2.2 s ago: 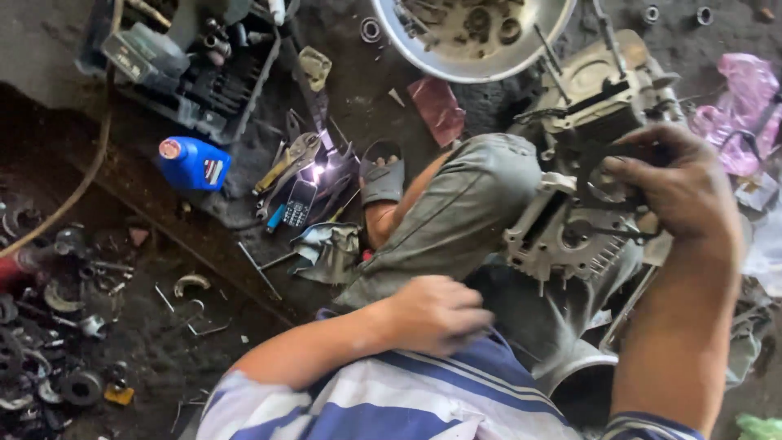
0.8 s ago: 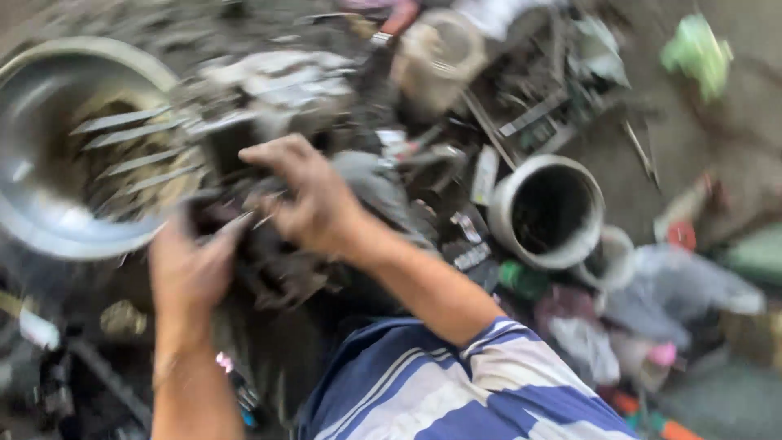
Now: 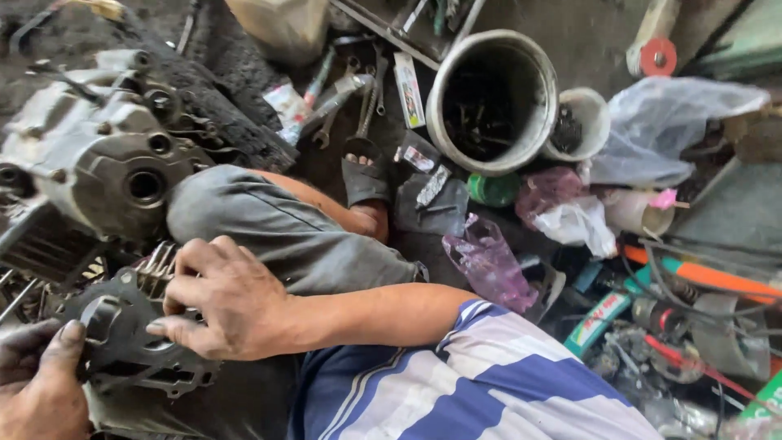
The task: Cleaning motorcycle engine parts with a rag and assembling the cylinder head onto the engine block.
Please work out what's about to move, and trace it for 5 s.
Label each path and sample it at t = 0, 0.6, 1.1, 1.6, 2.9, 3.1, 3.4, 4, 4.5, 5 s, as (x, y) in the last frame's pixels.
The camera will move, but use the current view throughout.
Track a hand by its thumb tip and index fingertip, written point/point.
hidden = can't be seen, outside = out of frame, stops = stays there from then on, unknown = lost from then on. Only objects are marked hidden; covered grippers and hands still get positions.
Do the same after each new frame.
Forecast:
black metal head gasket: (134, 342) (258, 410) outside hidden outside stops
finned aluminium cylinder head: (137, 306) (148, 341) (148, 341) (148, 341) (148, 341) (148, 341) (148, 341) (97, 392) (81, 415) (139, 346)
crumpled silver sealant tube: (433, 187) (433, 187) (409, 164) outside (61, 382) (48, 390) (59, 335) (77, 349) (74, 261) (192, 137)
left hand: (74, 324)/(62, 328) (227, 417)/(204, 433) outside outside outside/(86, 404) (25, 417)/(44, 406) (129, 420)/(102, 419) (128, 427)/outside outside/(14, 433) (121, 379)/(97, 321)
right hand: (159, 332)/(175, 310) (426, 196)/(413, 179) (422, 184)/(417, 172) outside (90, 351)/(43, 370) (66, 375)/(15, 390) (47, 362)/(44, 354) (65, 372)/(94, 360) (44, 277)/(55, 285) (178, 150)/(178, 148)

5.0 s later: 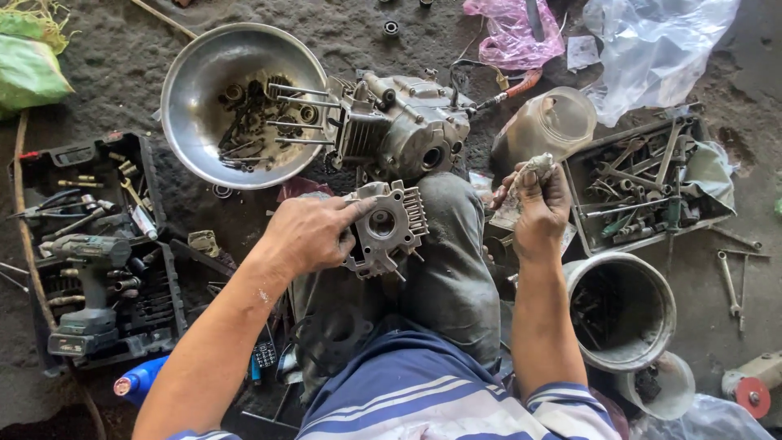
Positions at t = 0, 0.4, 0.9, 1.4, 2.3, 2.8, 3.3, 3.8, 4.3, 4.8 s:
crumpled silver sealant tube: (533, 171) (536, 176) (535, 179) (535, 179) (511, 188) (418, 283) (401, 302) (423, 275) (525, 243) (509, 247)
left hand: (348, 233)/(375, 196) (333, 248)/(363, 210) (327, 242)/(351, 204) (327, 246)/(349, 211) (327, 254)/(334, 220) (359, 330)/(380, 281) (365, 345)/(384, 297) (340, 328)/(355, 282) (340, 313)/(358, 271) (345, 306)/(358, 259)
right hand: (529, 171)/(521, 169) (534, 173)/(525, 172) (533, 176)/(525, 175) (532, 178)/(523, 177) (507, 189)/(499, 187) (408, 292)/(409, 292) (393, 314)/(392, 309) (416, 286)/(414, 290) (507, 250)/(507, 241) (496, 252)/(494, 243)

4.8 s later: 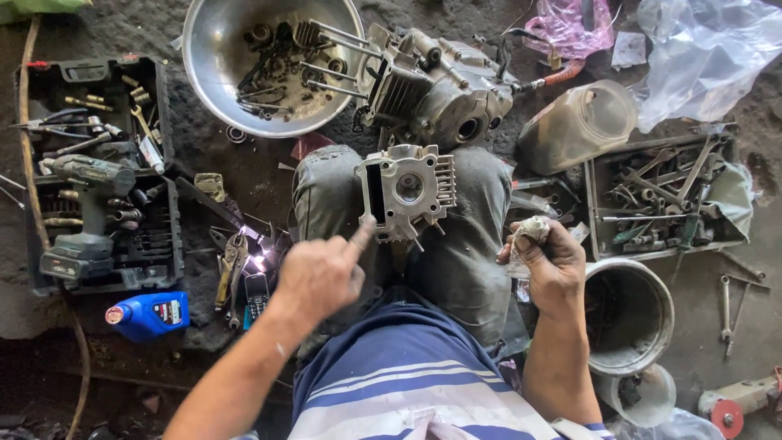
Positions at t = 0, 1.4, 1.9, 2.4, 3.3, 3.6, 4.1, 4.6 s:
crumpled silver sealant tube: (532, 232) (452, 251) (512, 238) (509, 237) (508, 240) (499, 241) (461, 250) (503, 234)
left hand: (353, 267)/(375, 220) (417, 312)/(448, 263) (415, 272)/(412, 205) (392, 272)/(403, 211) (406, 260)/(419, 203) (420, 275)/(443, 222) (425, 293)/(458, 234) (366, 236)/(389, 189)
right hand: (517, 235)/(517, 226) (455, 266)/(445, 253) (502, 244)/(504, 239) (497, 245)/(499, 238) (497, 246)/(498, 240) (486, 248)/(488, 243) (445, 258)/(447, 251) (488, 242)/(490, 239)

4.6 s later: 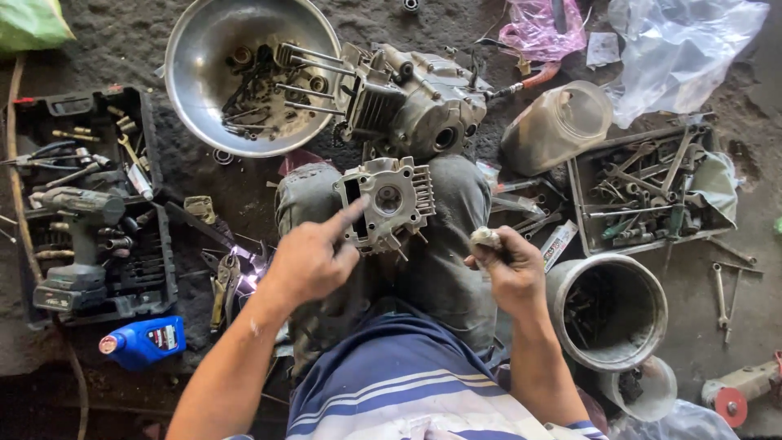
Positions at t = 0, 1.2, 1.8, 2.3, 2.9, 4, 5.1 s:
left hand: (350, 251)/(369, 203) (343, 255)/(369, 221) (364, 276)/(372, 222) (386, 280)/(378, 222) (391, 263)/(396, 212) (420, 241)/(412, 181) (446, 288)/(467, 228)
right hand: (471, 248)/(473, 245) (478, 251)/(480, 245) (478, 249)/(480, 244) (481, 249)/(484, 244) (474, 253)/(475, 250) (487, 254)/(486, 249) (462, 257)/(465, 248)

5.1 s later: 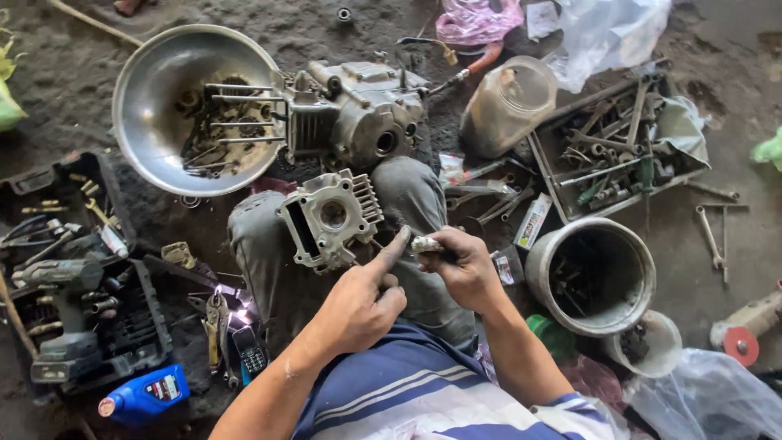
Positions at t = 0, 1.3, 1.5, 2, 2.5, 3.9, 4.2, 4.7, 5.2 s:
crumpled silver sealant tube: (426, 246) (456, 228) (456, 229) (452, 231) (451, 232) (444, 231) (434, 234) stops
left hand: (394, 294)/(407, 231) (350, 277)/(361, 229) (359, 269)/(365, 216) (359, 280)/(364, 227) (345, 230)/(351, 181) (274, 240)/(276, 210) (291, 241)/(301, 202) (300, 298)/(307, 262) (318, 302)/(317, 258)
right hand: (417, 258)/(417, 248) (444, 236)/(445, 231) (445, 236)/(448, 230) (440, 237)/(443, 234) (441, 241)/(442, 237) (435, 242)/(435, 236) (426, 243)/(426, 236) stops

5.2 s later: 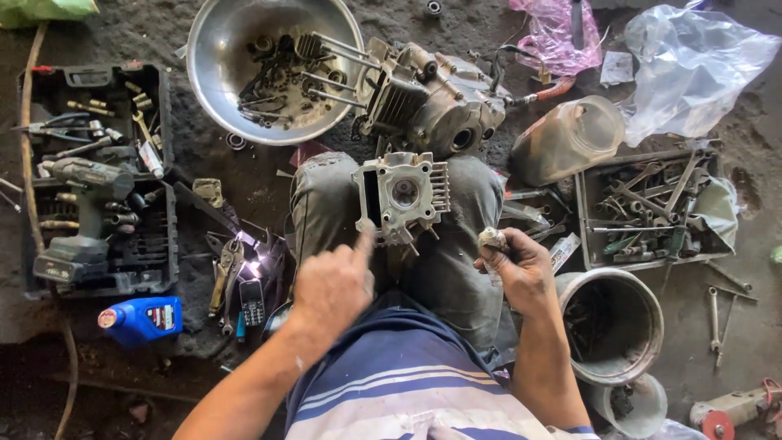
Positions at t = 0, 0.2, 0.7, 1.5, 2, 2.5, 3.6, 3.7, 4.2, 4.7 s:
black metal head gasket: (326, 298) (326, 298) (326, 298) (326, 298) (326, 298) (326, 298) (326, 298) (326, 298) (340, 299) (411, 263)
crumpled silver sealant tube: (491, 240) (490, 239) (483, 246) (431, 278) (417, 308) (416, 300) (539, 257) (538, 268) (518, 279) hidden
left hand: (364, 270)/(377, 228) (380, 267)/(398, 228) (384, 292)/(403, 255) (428, 274)/(434, 271) (419, 308)/(400, 308) (403, 306)/(413, 287) (260, 306)/(226, 273) (273, 317)/(238, 285) (300, 297)/(254, 245) (364, 251)/(336, 203)
right hand: (481, 246)/(483, 239) (479, 246)/(482, 240) (469, 254)/(473, 246) (425, 283)/(425, 275) (423, 312)/(419, 302) (426, 303)/(421, 292) (540, 246)/(543, 250) (534, 257)/(543, 257) (547, 226)/(553, 222) (447, 254)/(446, 248)

